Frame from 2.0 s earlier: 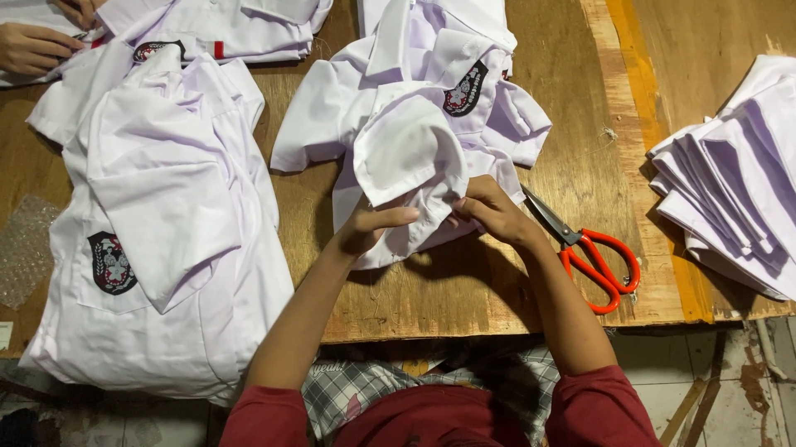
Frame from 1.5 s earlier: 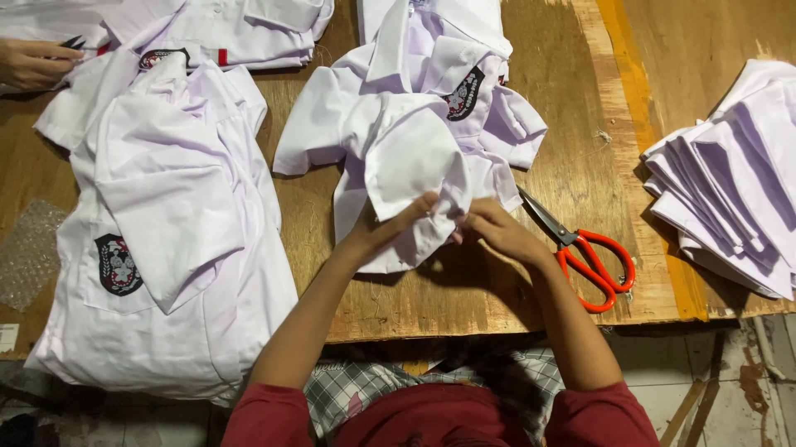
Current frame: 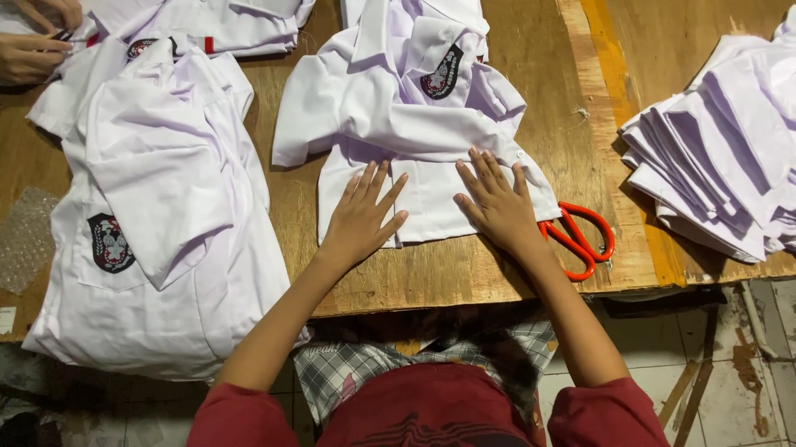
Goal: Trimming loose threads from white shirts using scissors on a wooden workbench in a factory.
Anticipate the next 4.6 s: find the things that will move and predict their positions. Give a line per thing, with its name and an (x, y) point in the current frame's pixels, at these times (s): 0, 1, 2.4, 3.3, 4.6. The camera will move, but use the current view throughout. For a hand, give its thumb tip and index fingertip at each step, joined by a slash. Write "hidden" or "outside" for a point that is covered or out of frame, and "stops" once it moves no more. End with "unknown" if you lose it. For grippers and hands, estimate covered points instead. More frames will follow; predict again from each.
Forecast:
red-handled scissors: (563, 228) (563, 228) (559, 227) (535, 236) (518, 259)
left hand: (406, 214)/(406, 177) (415, 233)/(423, 215) (444, 239)/(441, 236) (433, 232)/(428, 229) (434, 232)/(430, 226)
right hand: (457, 197)/(457, 164) (451, 228)/(447, 224) (549, 237)/(576, 218) (534, 276)/(546, 229) (528, 291)/(533, 252)

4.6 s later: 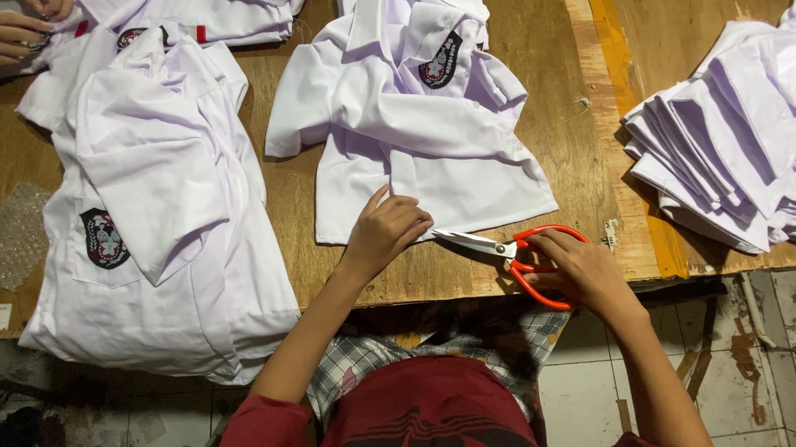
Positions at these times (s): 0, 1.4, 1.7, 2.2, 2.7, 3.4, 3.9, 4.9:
red-handled scissors: (516, 252) (512, 249) (511, 248) (511, 246) (521, 230) stops
left hand: (431, 225)/(427, 220) (431, 225)/(427, 222) (431, 225)/(427, 220) (429, 219)/(423, 216) (419, 222)/(420, 211) (426, 223)/(421, 218) (415, 206)/(411, 205) (429, 224)/(425, 223)
right hand: (526, 284)/(531, 245) (529, 274)/(527, 241) (530, 275)/(527, 246) (525, 269)/(527, 241) (525, 257)/(530, 216) (534, 244)/(538, 211) (527, 251)/(530, 212) (527, 251)/(541, 219)

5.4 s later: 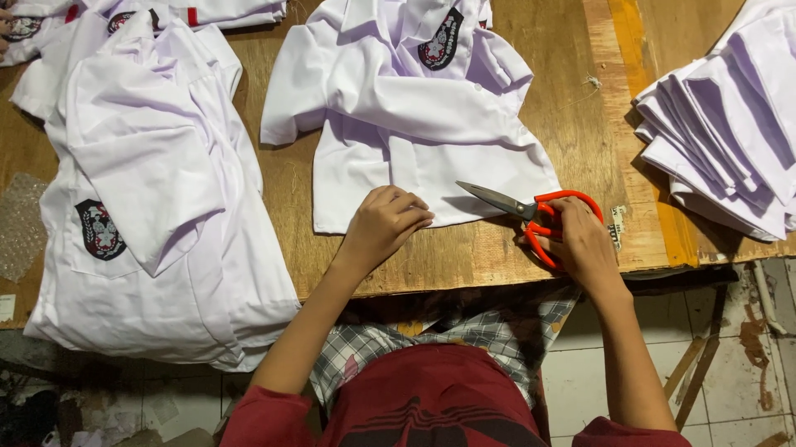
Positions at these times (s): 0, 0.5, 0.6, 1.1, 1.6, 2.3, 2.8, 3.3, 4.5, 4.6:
red-handled scissors: (531, 214) (523, 208) (516, 207) (514, 208) (516, 210) (517, 210) (515, 212) (533, 225) (516, 237) (516, 237)
left hand: (429, 220)/(424, 216) (426, 209)/(422, 206) (416, 225)/(424, 212) (428, 247)/(429, 213) (427, 251)/(425, 225) (429, 224)/(422, 215) (425, 221)/(427, 203) (435, 221)/(431, 212) stops
right hand: (533, 239)/(550, 205) (514, 230)/(534, 203) (511, 230)/(528, 203) (511, 229)/(526, 204) (514, 229)/(528, 203) (513, 231)/(528, 205) (512, 232)/(526, 203) (541, 253)/(548, 214) (531, 265)/(530, 232) (533, 264)/(530, 232)

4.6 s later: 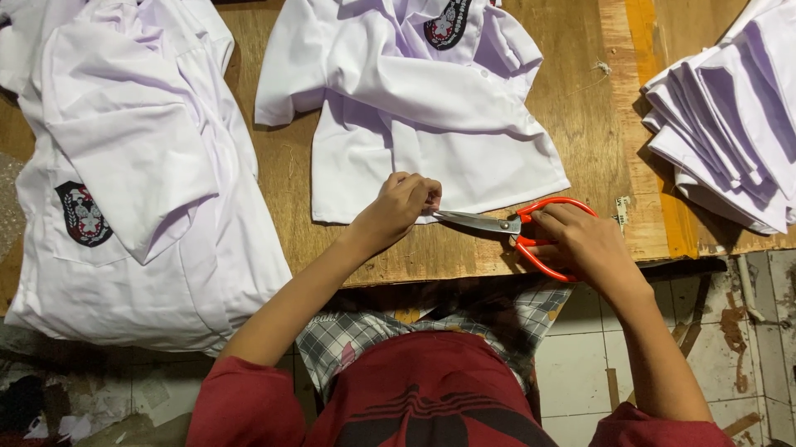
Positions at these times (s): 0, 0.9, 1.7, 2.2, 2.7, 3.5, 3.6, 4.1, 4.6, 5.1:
red-handled scissors: (520, 227) (528, 210) (512, 217) (509, 221) (511, 219) (500, 200) (500, 197) (492, 192) (468, 181) (494, 174)
left hand: (436, 206)/(435, 195) (429, 189)/(419, 166) (428, 188)/(415, 163) (429, 194)/(423, 173) (426, 190)/(421, 172) (400, 251)/(413, 219) (404, 273)/(414, 265) (403, 234)/(398, 222) (410, 255)/(401, 254) (390, 240)/(398, 220)
right hand: (537, 256)/(534, 223) (542, 243)/(546, 202) (518, 243)/(526, 212) (520, 248)/(526, 223) (524, 244)/(524, 215) (504, 223)/(516, 195) (502, 222)/(515, 192) (492, 217)/(505, 187) (469, 207)/(483, 177) (496, 197)/(510, 167)

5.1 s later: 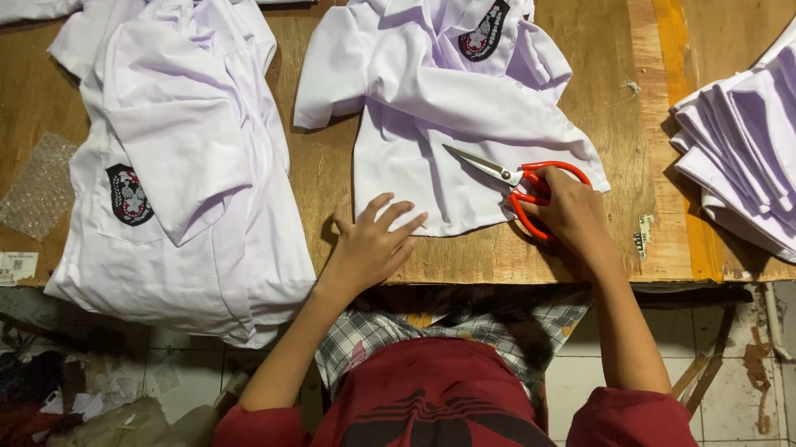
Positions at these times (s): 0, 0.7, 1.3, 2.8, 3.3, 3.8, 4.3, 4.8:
white short-sleeved shirt with black badge: (448, 104) (448, 102) (450, 100) (446, 101) (440, 114) (432, 147) (421, 164) (424, 165)
red-handled scissors: (519, 183) (535, 176) (455, 193) (642, 191) (629, 187) stops
left hand: (412, 240)/(421, 222) (383, 247)/(372, 188) (364, 241)/(365, 238) (461, 250)/(472, 220) (449, 272)/(460, 244) (399, 210)/(397, 212) (388, 71)/(397, 28) (430, 60)/(420, 48)
right hand: (518, 207)/(534, 178) (528, 200)/(549, 175) (455, 217)/(467, 188) (626, 204)/(642, 205) (626, 200)/(656, 184) (502, 251)/(506, 255) (479, 149)/(479, 141) (439, 82)/(438, 79)

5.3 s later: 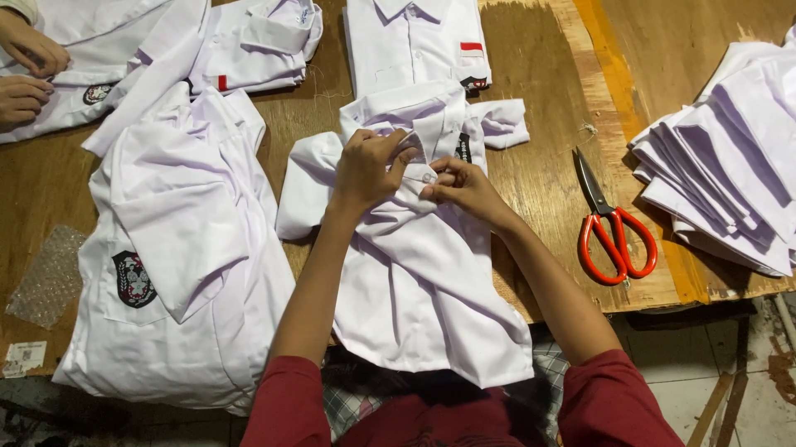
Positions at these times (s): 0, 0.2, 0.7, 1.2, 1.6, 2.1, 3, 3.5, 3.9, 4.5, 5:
red-handled scissors: (608, 221) (608, 221) (608, 221) (608, 221) (608, 221) (608, 221) (608, 221) (608, 221) (608, 221) (600, 221) (592, 209)
left hand: (415, 150)/(405, 144) (416, 153)/(407, 139) (418, 157)/(411, 141) (421, 157)/(420, 165) (413, 152)/(421, 159) (444, 172)/(438, 164) (435, 167)/(437, 156) (441, 160)/(436, 163) (440, 156)/(433, 155) stops
right hand: (425, 193)/(423, 172) (430, 183)/(438, 145) (431, 173)/(431, 168) (450, 155)/(449, 157) (443, 175)/(444, 173) (446, 163)/(446, 163) (454, 156)/(455, 159) (451, 156)/(452, 160) (482, 180)/(484, 174) (591, 237)/(624, 221) (586, 224)/(609, 214)

